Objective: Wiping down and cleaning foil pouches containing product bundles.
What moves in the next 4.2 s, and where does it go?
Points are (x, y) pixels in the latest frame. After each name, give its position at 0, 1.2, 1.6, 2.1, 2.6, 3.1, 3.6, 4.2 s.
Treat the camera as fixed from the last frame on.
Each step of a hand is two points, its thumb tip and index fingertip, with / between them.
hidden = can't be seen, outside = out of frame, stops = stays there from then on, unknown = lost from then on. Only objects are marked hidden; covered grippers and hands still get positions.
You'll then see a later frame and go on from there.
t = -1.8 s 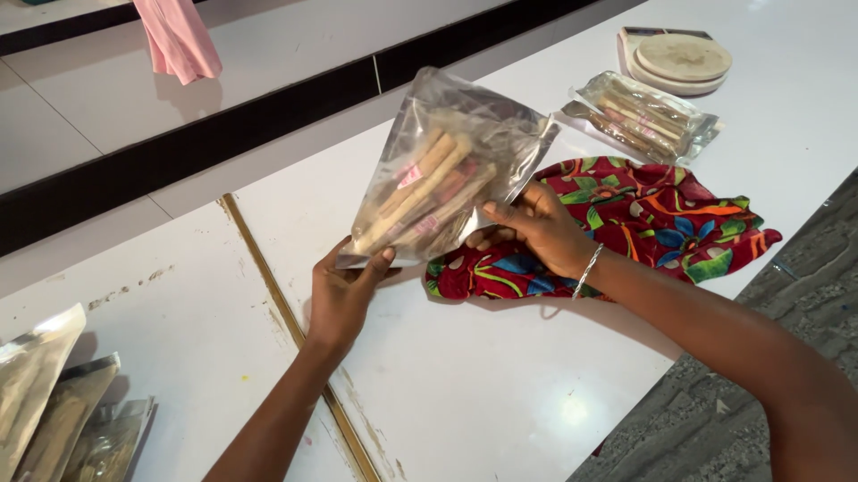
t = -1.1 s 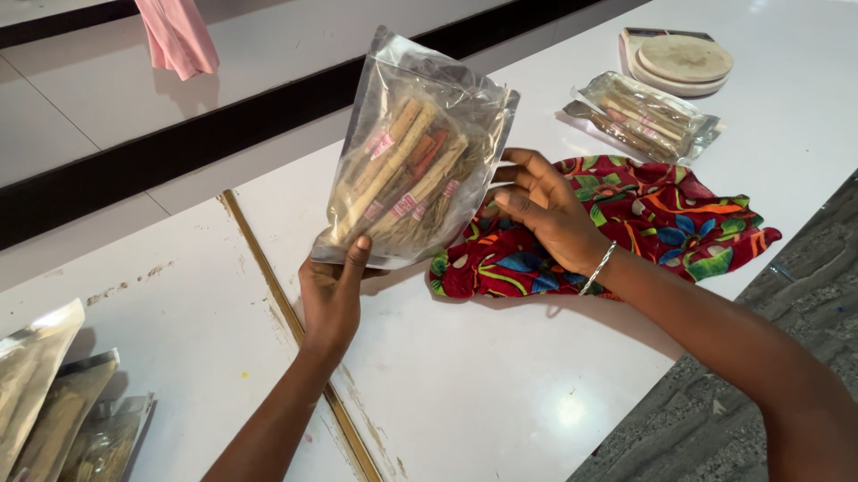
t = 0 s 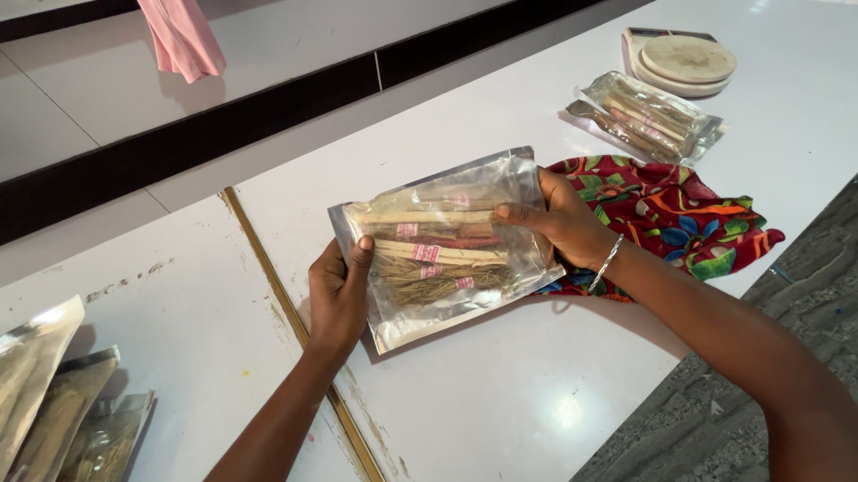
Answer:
foil pouch of stick bundles: (442, 248) (406, 195) (422, 194) (508, 119) (686, 94) (665, 113) stops
red floral cloth: (630, 225) (630, 225) (630, 225) (630, 225) (630, 225) (630, 225) (582, 211) (590, 262)
left hand: (365, 241)/(383, 240) (359, 237)/(341, 225) (407, 264)/(393, 239) (450, 302)/(451, 265) (452, 308)/(458, 274) (455, 309)/(460, 276) (454, 300)/(465, 268) (453, 293)/(439, 287)
right hand: (503, 213)/(500, 194) (498, 209)/(491, 183) (487, 234)/(477, 201) (564, 131)/(559, 108) (747, 67)/(747, 49) (689, 88)/(684, 88) (472, 215)/(452, 192) (463, 274)/(443, 260)

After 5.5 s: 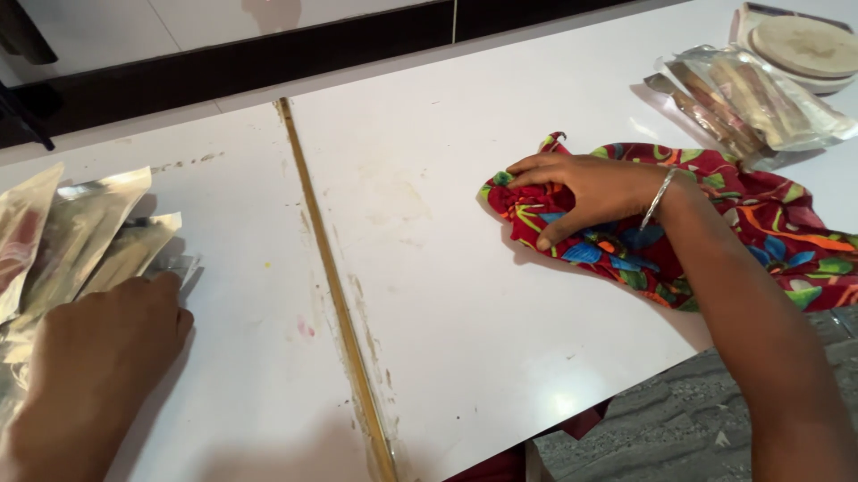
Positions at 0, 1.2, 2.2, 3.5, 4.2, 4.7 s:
red floral cloth: (657, 234) (714, 204) (691, 196) (603, 231) (603, 234) (628, 235)
foil pouch of stick bundles: (172, 288) (482, 265) (480, 226) (467, 247) (464, 243) (463, 235)
left hand: (181, 317)/(161, 317) (473, 237)/(447, 191) (529, 319)/(509, 234) (433, 241)/(409, 204) (426, 258)/(426, 197) (428, 257)/(426, 198)
right hand: (537, 250)/(510, 183) (543, 191)/(536, 145) (550, 168)/(528, 136) (460, 239)/(432, 203) (475, 260)/(443, 247) (529, 311)/(496, 309)

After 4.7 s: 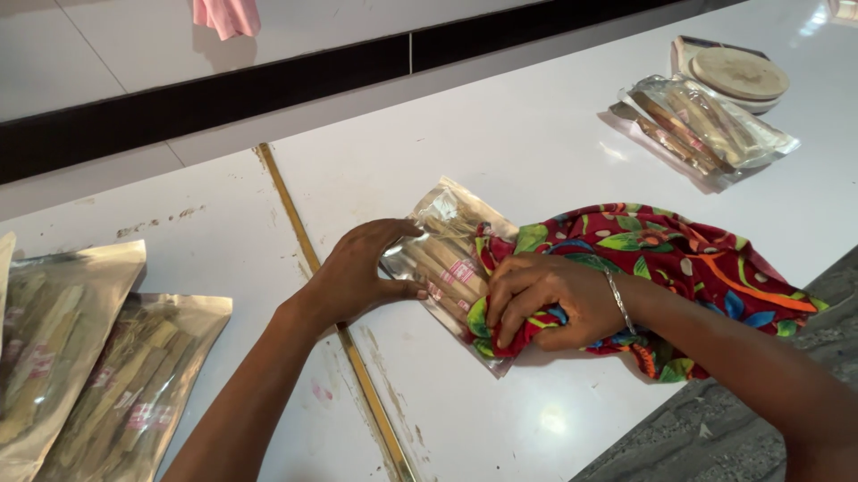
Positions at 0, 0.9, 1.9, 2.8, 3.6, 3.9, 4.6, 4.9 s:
red floral cloth: (643, 268) (695, 257) (645, 241) (654, 237) (661, 238) (656, 239) (657, 246) (630, 252)
foil pouch of stick bundles: (459, 268) (464, 273) (471, 272) (470, 270) (420, 214) (438, 265) (464, 269) (457, 277)
left hand: (430, 297)/(418, 234) (485, 299)/(431, 224) (483, 296)/(435, 225) (484, 361)/(515, 293) (382, 197)/(381, 199) (379, 223)/(337, 188) (462, 287)/(434, 227) (470, 296)/(412, 226)
right hand: (540, 344)/(509, 346) (571, 292)/(546, 294) (483, 218)/(460, 196) (497, 197)/(480, 171) (499, 197)/(498, 180) (498, 202)/(481, 177) (507, 183)/(501, 150) (455, 260)/(438, 224)

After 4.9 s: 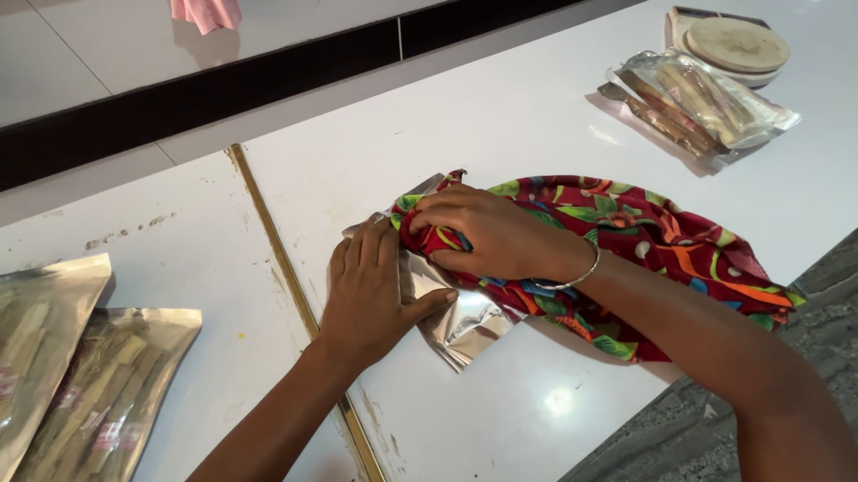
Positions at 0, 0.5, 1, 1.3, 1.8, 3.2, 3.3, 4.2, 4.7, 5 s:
red floral cloth: (617, 248) (620, 238) (598, 250) (593, 257) (601, 261) (642, 242) (645, 246) (655, 242) stops
foil pouch of stick bundles: (440, 278) (452, 274) (443, 290) (444, 288) (439, 283) (452, 279) (453, 278) (463, 279) (452, 276) (450, 281)
left hand: (453, 298)/(392, 227) (439, 297)/(391, 221) (444, 300)/(373, 203) (443, 302)/(379, 202) (441, 306)/(403, 222) (441, 309)/(402, 221) (441, 309)/(399, 220) (439, 311)/(398, 221) (429, 281)/(396, 221) (387, 266)/(385, 224)
right hand: (436, 261)/(418, 225) (442, 227)/(433, 191) (424, 262)/(398, 226) (425, 286)/(400, 262) (462, 305)/(439, 272) (542, 309)/(524, 294) (541, 304)/(526, 289) (485, 217)/(478, 204) (486, 361)/(432, 289) (490, 359)/(436, 288)

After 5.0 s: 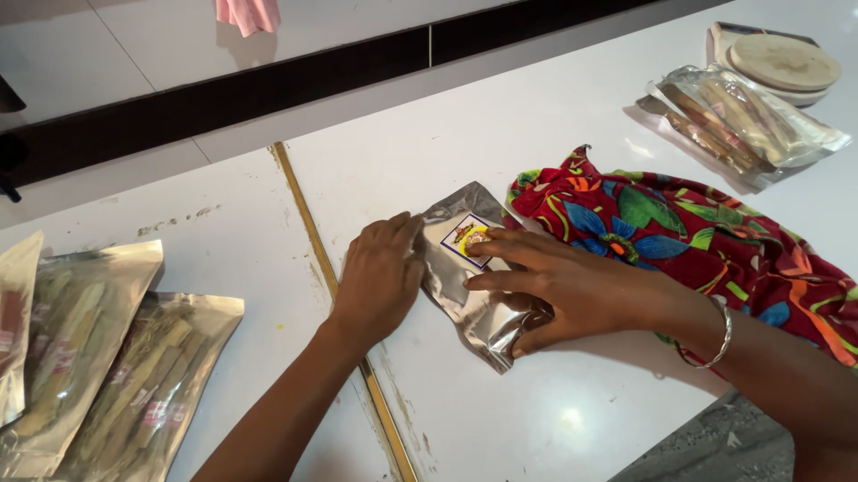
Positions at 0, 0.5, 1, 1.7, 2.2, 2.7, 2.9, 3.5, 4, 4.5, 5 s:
foil pouch of stick bundles: (480, 276) (468, 266) (463, 261) (467, 204) (443, 177) (445, 188) (489, 200) outside (735, 77) (725, 78) (762, 98)
left hand: (417, 258)/(416, 217) (416, 261)/(417, 213) (392, 227)/(385, 218) (413, 235)/(390, 208) (394, 218)/(365, 192) (389, 218)/(348, 181) (402, 225)/(379, 191) (391, 207)/(401, 191) (401, 211)/(411, 198) (406, 214)/(414, 203) (415, 225)/(415, 206)
right hand: (517, 355)/(466, 282) (515, 340)/(467, 236) (505, 318)/(476, 262) (526, 215)/(530, 204) (549, 192)/(552, 127) (516, 217)/(485, 211) (509, 230)/(497, 217) (796, 43)/outside (750, 113)/(740, 77) (703, 118)/(732, 85) (650, 116)/(663, 81)

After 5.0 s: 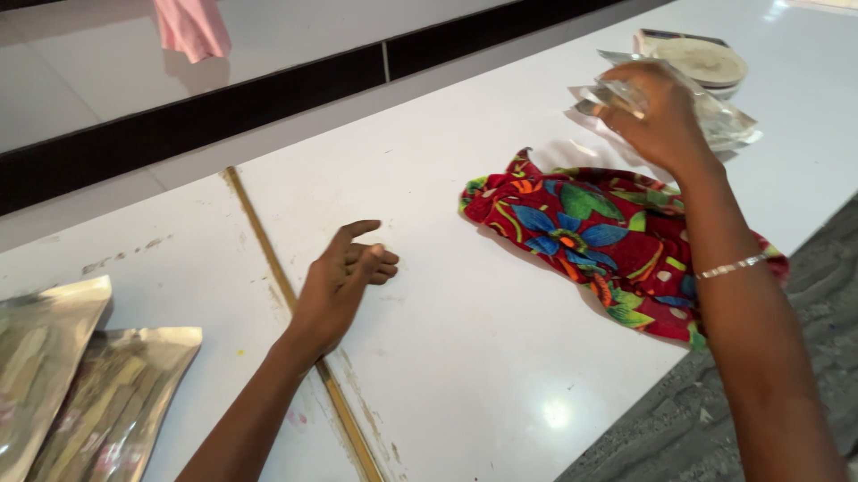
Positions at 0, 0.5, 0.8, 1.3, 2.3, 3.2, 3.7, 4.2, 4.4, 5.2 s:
red floral cloth: (610, 244) (614, 220) (615, 220) (623, 222) (633, 226) (630, 272) (577, 267) (588, 264) stops
foil pouch of stick bundles: (118, 406) (118, 406) (118, 406) (157, 363) (317, 388) (448, 290) (417, 299) (420, 289) (427, 285) (415, 291)
left hand: (378, 245)/(379, 226) (388, 276)/(385, 249) (237, 319)/(181, 287) (190, 355)/(174, 341) (341, 317)/(317, 269) (355, 265)/(367, 252) (373, 289)/(374, 253) (376, 289)/(376, 245) (378, 287)/(377, 245) (384, 279)/(382, 244)
right hand: (598, 124)/(606, 91) (474, 255)/(460, 211) (474, 251)/(467, 220) (475, 250)/(469, 219) (492, 235)/(466, 194) (504, 207)/(474, 177) (404, 306)/(383, 277) (425, 255)/(402, 227) (438, 239)/(413, 213) (447, 293)/(411, 282)

